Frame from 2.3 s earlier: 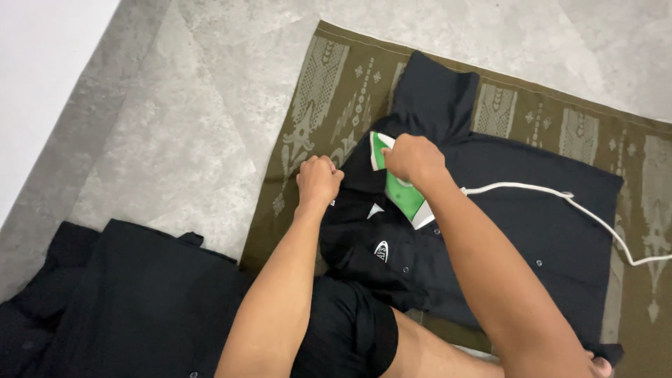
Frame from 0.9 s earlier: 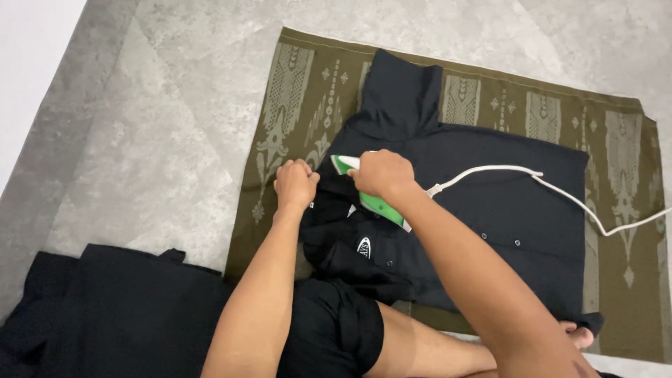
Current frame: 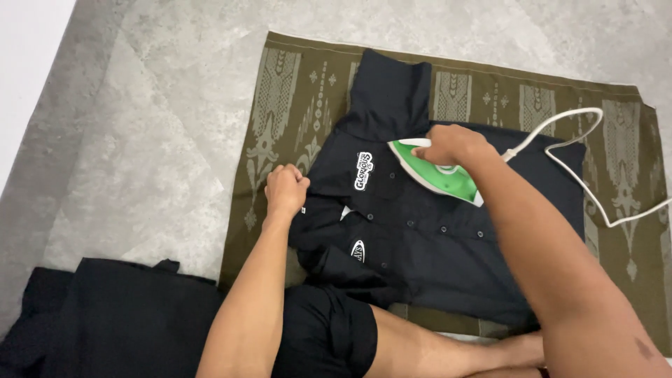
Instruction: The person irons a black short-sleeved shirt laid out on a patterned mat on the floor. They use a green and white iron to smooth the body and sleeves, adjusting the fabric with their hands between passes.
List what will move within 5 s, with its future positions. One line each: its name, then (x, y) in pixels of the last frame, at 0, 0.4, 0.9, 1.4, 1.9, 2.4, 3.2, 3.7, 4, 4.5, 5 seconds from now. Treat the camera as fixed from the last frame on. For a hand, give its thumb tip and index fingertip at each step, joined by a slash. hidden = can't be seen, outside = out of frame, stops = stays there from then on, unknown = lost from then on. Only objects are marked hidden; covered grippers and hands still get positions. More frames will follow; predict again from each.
green and white iron: (439, 172) (459, 171) (467, 170) (477, 167) (510, 180) (549, 209) (593, 198) (553, 191) (546, 187) (474, 174) (551, 195)
black short-sleeved shirt: (436, 210) (433, 211) (428, 210) (422, 209) (418, 209) (414, 210) (433, 213) stops
left hand: (304, 182)/(298, 185) (302, 183)/(298, 185) (298, 182)/(294, 185) (296, 180)/(290, 182) (294, 180)/(289, 182) (290, 180)/(283, 180) (392, 186)/(375, 151) (395, 193)/(368, 144) (396, 190)/(367, 142) (386, 184)/(351, 139) (385, 183)/(350, 139)
right hand: (413, 150)/(430, 148) (438, 149)/(454, 149) (449, 147)/(464, 149) (461, 140)/(476, 146) (501, 149)/(516, 157) (541, 182)/(556, 190) (588, 168)/(605, 180) (546, 162)/(561, 172) (537, 161)/(552, 168) (456, 154)/(474, 155) (546, 159)/(564, 172)

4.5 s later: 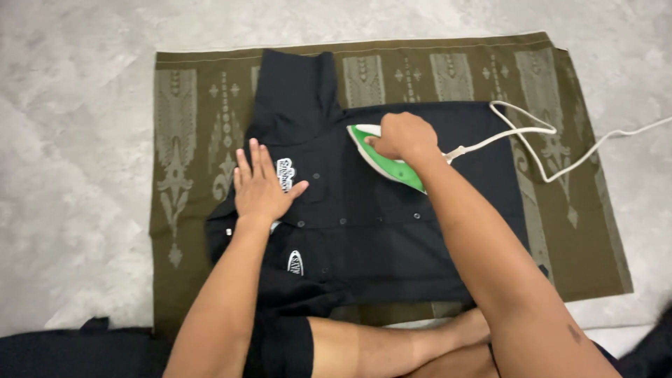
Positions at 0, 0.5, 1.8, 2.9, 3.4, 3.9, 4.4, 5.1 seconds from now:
green and white iron: (391, 156) (476, 160) (508, 180) (446, 179) (428, 184) (489, 185) (500, 161) (537, 150)
right hand: (367, 141)/(388, 137) (463, 126)/(486, 134) (483, 190)/(495, 179) (417, 178)/(430, 167) (400, 194)/(411, 179) (466, 167)/(481, 162) (492, 125)/(510, 137) (560, 141)/(553, 155)

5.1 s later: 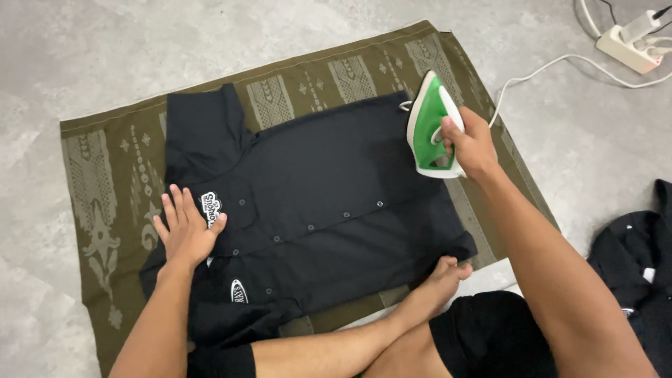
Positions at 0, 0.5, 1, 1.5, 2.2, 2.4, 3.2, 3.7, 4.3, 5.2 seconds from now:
green and white iron: (435, 128) (435, 106) (484, 105) (480, 112) stops
black short-sleeved shirt: (304, 212) (304, 212) (304, 212) (304, 211) (304, 211) (302, 212) (319, 232) (313, 239) (308, 237) (294, 238)
left hand: (225, 214)/(185, 192) (223, 215)/(184, 191) (226, 215)/(185, 188) (171, 259)/(141, 250) (152, 254)/(153, 266) (150, 263)/(148, 265) (171, 311)/(168, 315) (178, 228)/(168, 222) (175, 225)/(178, 228) (174, 225)/(173, 228)
right hand: (445, 117)/(445, 130) (442, 115)/(447, 111) (482, 124)/(498, 108) (433, 188)/(447, 188) (432, 180)/(449, 174) (438, 178)/(447, 185) (467, 211)/(462, 216) (320, 180)/(319, 167) (257, 139)/(249, 131) (189, 145)/(183, 118)

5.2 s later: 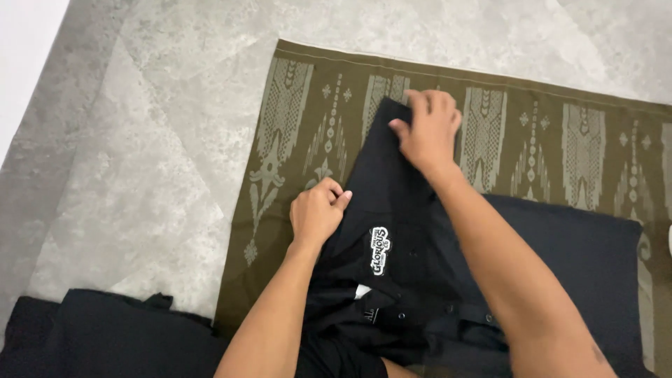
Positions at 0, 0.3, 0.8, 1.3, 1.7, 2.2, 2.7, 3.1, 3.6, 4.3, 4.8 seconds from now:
green and white iron: outside outside outside outside outside outside outside outside outside (399, 181) (402, 199)
left hand: (347, 197)/(340, 197) (344, 197)/(337, 199) (344, 197)/(339, 198) (345, 198)/(339, 198) (346, 197)/(340, 198) (343, 192)/(335, 191) (377, 216)/(377, 192) (381, 218)/(373, 186) (348, 207)/(334, 176) (351, 218)/(325, 176) (344, 213)/(315, 178)
right hand: (395, 123)/(409, 95) (392, 197)/(384, 162) (401, 167)/(397, 138) (371, 151)/(384, 115) (364, 151)/(371, 115) (435, 205)/(453, 163) outside outside outside (379, 165)/(397, 161) (379, 200)/(394, 195)

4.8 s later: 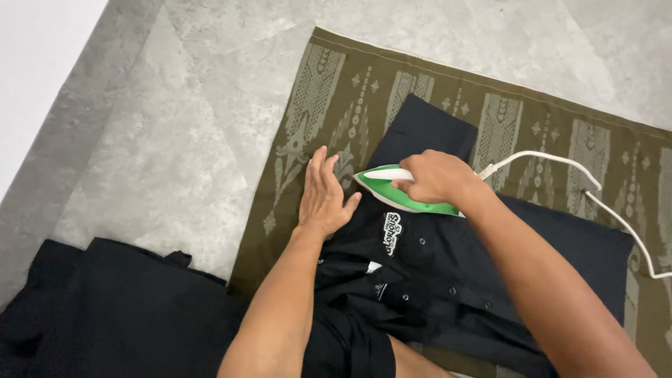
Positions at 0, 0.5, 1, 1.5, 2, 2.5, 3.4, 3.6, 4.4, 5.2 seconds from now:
green and white iron: (414, 189) (405, 193) (427, 164) (425, 149) (433, 157) (426, 167) (431, 149) (435, 155) (413, 173) (417, 158)
left hand: (359, 195)/(336, 158) (364, 196)/(335, 159) (363, 193)/(372, 168) (364, 187)/(369, 175) (364, 187)/(367, 177) (362, 187)/(366, 176) stops
right hand: (396, 183)/(409, 182) (387, 177)/(403, 177) (416, 134)/(436, 143) (416, 119)/(427, 147) (423, 125)/(440, 143) (412, 134)/(430, 148) (426, 115)/(439, 128) (434, 122)/(437, 140) (418, 139)/(414, 147) (443, 114)/(435, 128)

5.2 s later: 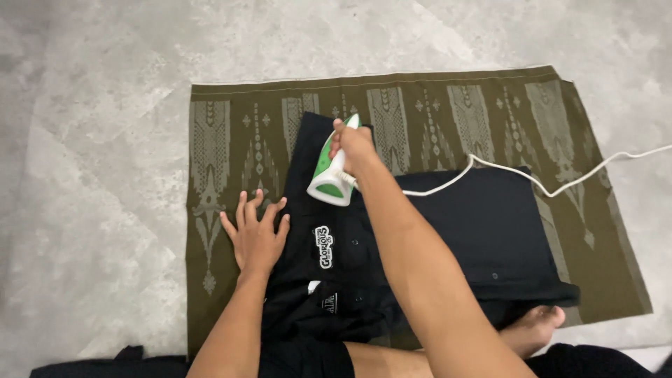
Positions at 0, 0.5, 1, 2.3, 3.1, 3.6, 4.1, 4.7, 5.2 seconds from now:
green and white iron: (336, 165) (334, 159) (328, 172) (316, 180) (324, 176) (339, 153) (342, 150) (336, 151) (336, 138)
left hand: (286, 216)/(283, 207) (285, 216)/(282, 209) (286, 218)/(282, 206) (266, 227)/(251, 211) (286, 222)/(253, 202) (286, 223)/(256, 202) (286, 222)/(257, 203) (286, 221)/(265, 197) (287, 220)/(284, 203)
right hand: (335, 122)/(333, 137) (333, 117)/(330, 133) (310, 142)/(315, 150) (291, 194)/(311, 178) (306, 195)/(320, 177) (315, 162)/(329, 151) (329, 170)/(337, 155) (315, 157)/(326, 148) (309, 129)/(331, 124)

